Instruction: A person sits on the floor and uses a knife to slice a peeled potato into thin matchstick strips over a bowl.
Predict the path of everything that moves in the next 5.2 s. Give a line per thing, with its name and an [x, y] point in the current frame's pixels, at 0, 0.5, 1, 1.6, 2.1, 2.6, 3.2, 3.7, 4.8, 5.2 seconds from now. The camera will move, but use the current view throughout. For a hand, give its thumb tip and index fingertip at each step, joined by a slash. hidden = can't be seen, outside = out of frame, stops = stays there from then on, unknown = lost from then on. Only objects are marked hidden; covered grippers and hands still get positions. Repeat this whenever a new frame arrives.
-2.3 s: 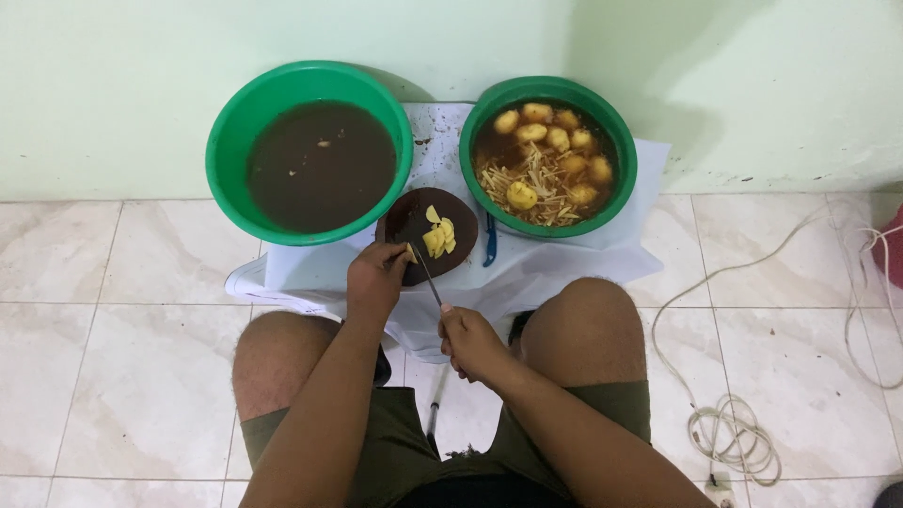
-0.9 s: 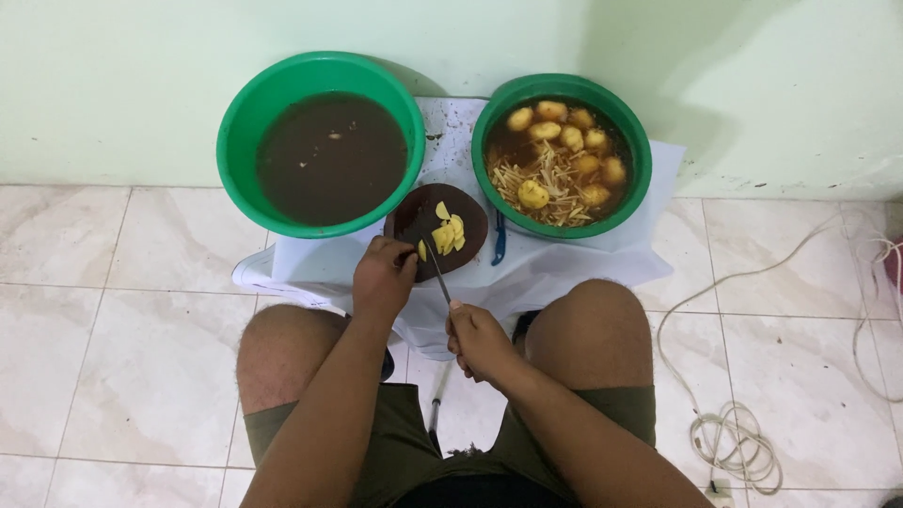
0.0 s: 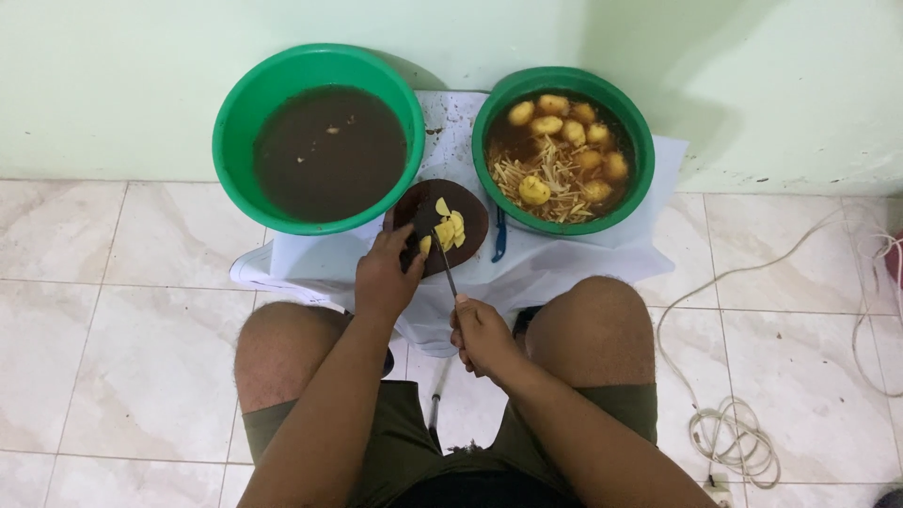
kitchen knife: [451, 282] [445, 286] [444, 288] [445, 286] [443, 287] [456, 271] [462, 265] [452, 284] [458, 312] [438, 292]
left hand: [421, 256]/[411, 236] [419, 254]/[412, 244] [422, 253]/[414, 247] [416, 253]/[414, 250] [418, 253]/[416, 244] [424, 257]/[413, 249] [406, 252]/[401, 243] [396, 254]/[397, 246] [410, 266]/[407, 256] [411, 264]/[408, 259]
right hand: [466, 298]/[453, 330] [458, 299]/[449, 329] [460, 301]/[451, 334] [459, 296]/[452, 330] [457, 289]/[446, 321] [469, 279]/[457, 310] [476, 273]/[463, 302] [454, 299]/[457, 325] [472, 341]/[470, 300] [459, 329]/[442, 291]

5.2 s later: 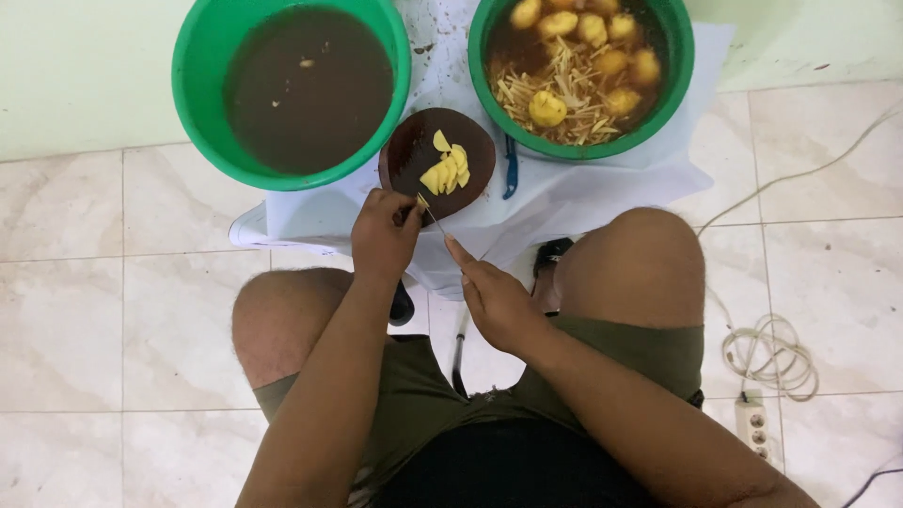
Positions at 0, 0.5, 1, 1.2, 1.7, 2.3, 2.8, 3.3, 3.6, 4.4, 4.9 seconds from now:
kitchen knife: [447, 240] [448, 232] [450, 221] [451, 229] [442, 231] [447, 239] [444, 238] [451, 217] [463, 196] [446, 236] [449, 228]
thin potato slice: hidden hidden hidden hidden hidden hidden hidden hidden [431, 181] [398, 201] [411, 202]
left hand: [417, 211]/[413, 206] [416, 208]/[412, 206] [416, 209]/[412, 206] [415, 210]/[412, 205] [413, 211]/[411, 208] [412, 212]/[407, 207] [409, 214]/[409, 210] [414, 196]/[411, 192] [435, 192]/[426, 177] [401, 211]/[391, 209] [411, 217]/[401, 203]
right hand: [473, 279]/[452, 238] [473, 272]/[452, 234] [471, 261]/[453, 224] [475, 269]/[455, 232] [466, 272]/[447, 235] [472, 275]/[454, 240] [469, 273]/[450, 237] [468, 251]/[449, 212] [480, 234]/[468, 191] [466, 266]/[449, 228] [465, 261]/[450, 225]

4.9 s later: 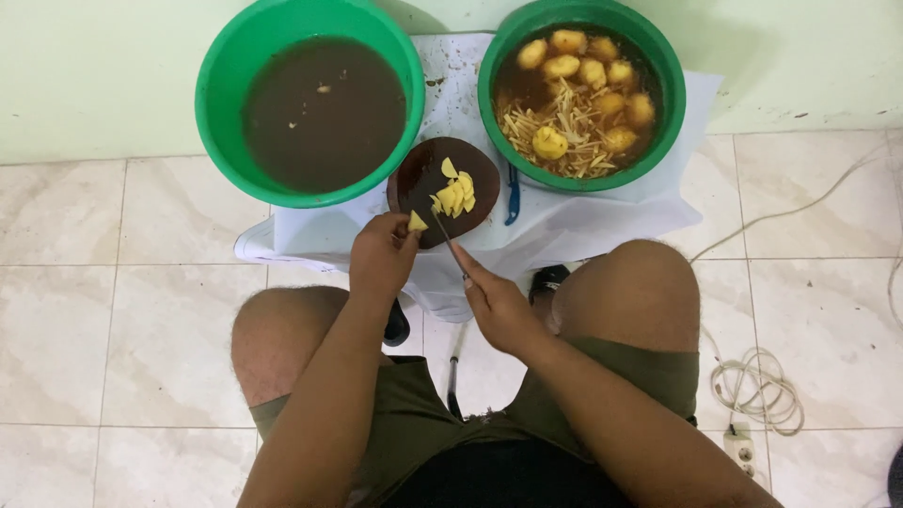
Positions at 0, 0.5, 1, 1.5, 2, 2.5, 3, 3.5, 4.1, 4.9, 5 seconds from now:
kitchen knife: [454, 250] [446, 257] [447, 250] [446, 249] [443, 246] [444, 253] [439, 251] [443, 243] [436, 249] [444, 246] [454, 240]
thin potato slice: [416, 222] [419, 221] [420, 223] [418, 220] [418, 220] [420, 220] [417, 220] [414, 223] [413, 220] [417, 210] [423, 204]
left hand: [416, 237]/[407, 222] [417, 234]/[410, 225] [417, 235]/[410, 225] [417, 233]/[409, 225] [415, 231]/[410, 224] [414, 230]/[410, 224] [413, 231]/[408, 228] [409, 230]/[405, 226] [409, 229]/[405, 224] [410, 218]/[409, 212] [414, 219]/[414, 209]

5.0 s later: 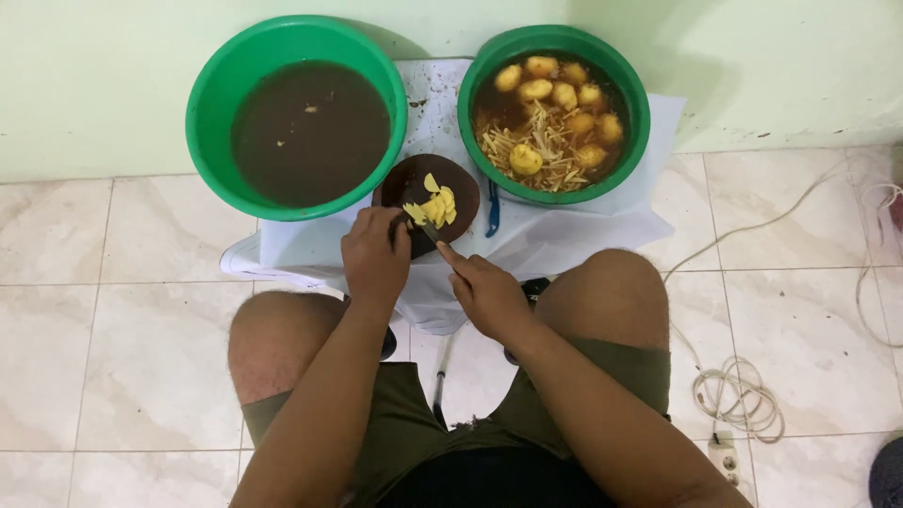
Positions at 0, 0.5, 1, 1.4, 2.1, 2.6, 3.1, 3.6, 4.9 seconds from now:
kitchen knife: [442, 247] [458, 275] [448, 277] [435, 262] [442, 258] [436, 259] [448, 247] [443, 253] [438, 247]
thin potato slice: hidden hidden hidden [395, 223] [398, 238] [404, 254] [406, 250] [411, 229] [410, 227]
left hand: [404, 228]/[403, 219] [425, 221]/[419, 214] [436, 226]/[431, 208] [387, 229]/[383, 223] [398, 244]/[393, 234] [400, 238]/[390, 239] [410, 259]/[393, 246] [412, 242]/[402, 225] [414, 239]/[402, 223]
right hand: [455, 276]/[441, 246] [468, 303]/[458, 278] [464, 305]/[448, 277] [453, 283]/[439, 259] [457, 281]/[443, 248] [456, 282]/[443, 255] [468, 273]/[451, 244] [463, 286]/[445, 251] [460, 283]/[442, 248]

